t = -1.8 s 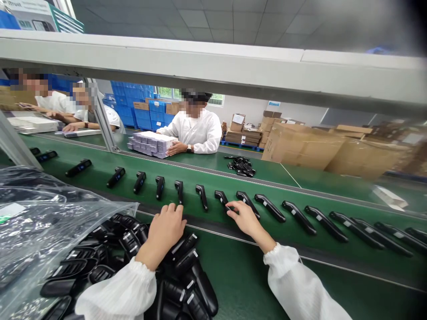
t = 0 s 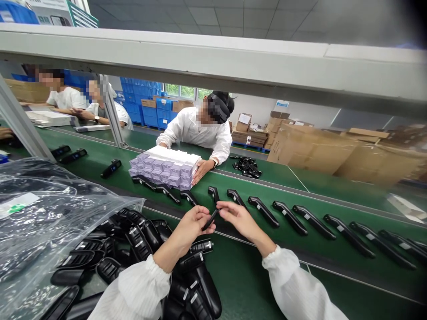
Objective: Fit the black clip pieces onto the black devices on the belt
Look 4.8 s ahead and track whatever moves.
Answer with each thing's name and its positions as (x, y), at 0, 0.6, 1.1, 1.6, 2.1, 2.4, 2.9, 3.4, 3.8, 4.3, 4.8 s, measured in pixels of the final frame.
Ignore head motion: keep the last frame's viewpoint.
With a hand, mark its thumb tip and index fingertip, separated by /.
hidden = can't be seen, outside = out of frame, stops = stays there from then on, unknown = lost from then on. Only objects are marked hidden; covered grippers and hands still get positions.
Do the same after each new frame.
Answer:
black clip piece: (210, 220) (232, 210) hidden hidden hidden hidden hidden hidden hidden hidden hidden
black clip piece: hidden (209, 239) (211, 225) (221, 229) (245, 220) hidden hidden hidden hidden hidden hidden
black clip piece: hidden hidden hidden hidden (205, 251) (215, 228) (231, 232) (245, 218) hidden hidden hidden
black clip piece: hidden hidden hidden hidden hidden hidden hidden (206, 248) (217, 238) (238, 226) hidden
left hand: (215, 214)/(209, 216) (205, 243)/(211, 242) (209, 227)/(211, 212) (223, 227)/(225, 222) (198, 262)/(206, 251) (220, 233)/(220, 232) (231, 236)/(228, 234) (197, 252)/(204, 246) (210, 243)/(216, 236) (221, 265)/(228, 247) (221, 305)/(224, 289)
right hand: (220, 213)/(216, 207) (231, 213)/(230, 203) (237, 203)/(240, 194) (226, 236)/(222, 223) (248, 221)/(241, 213) (247, 218)/(244, 212) (235, 237)/(228, 228) (248, 223)/(242, 212) (249, 224)/(248, 215) (233, 229)/(227, 222) (234, 220)/(230, 211)

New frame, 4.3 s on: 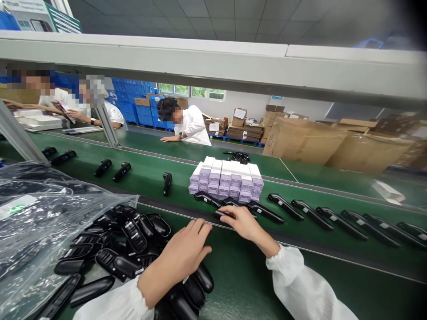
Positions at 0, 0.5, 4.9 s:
left hand: (207, 248)/(214, 233) (207, 281)/(210, 268) unknown
right hand: (219, 217)/(215, 211) (223, 210)/(220, 202) (211, 207)/(206, 203)

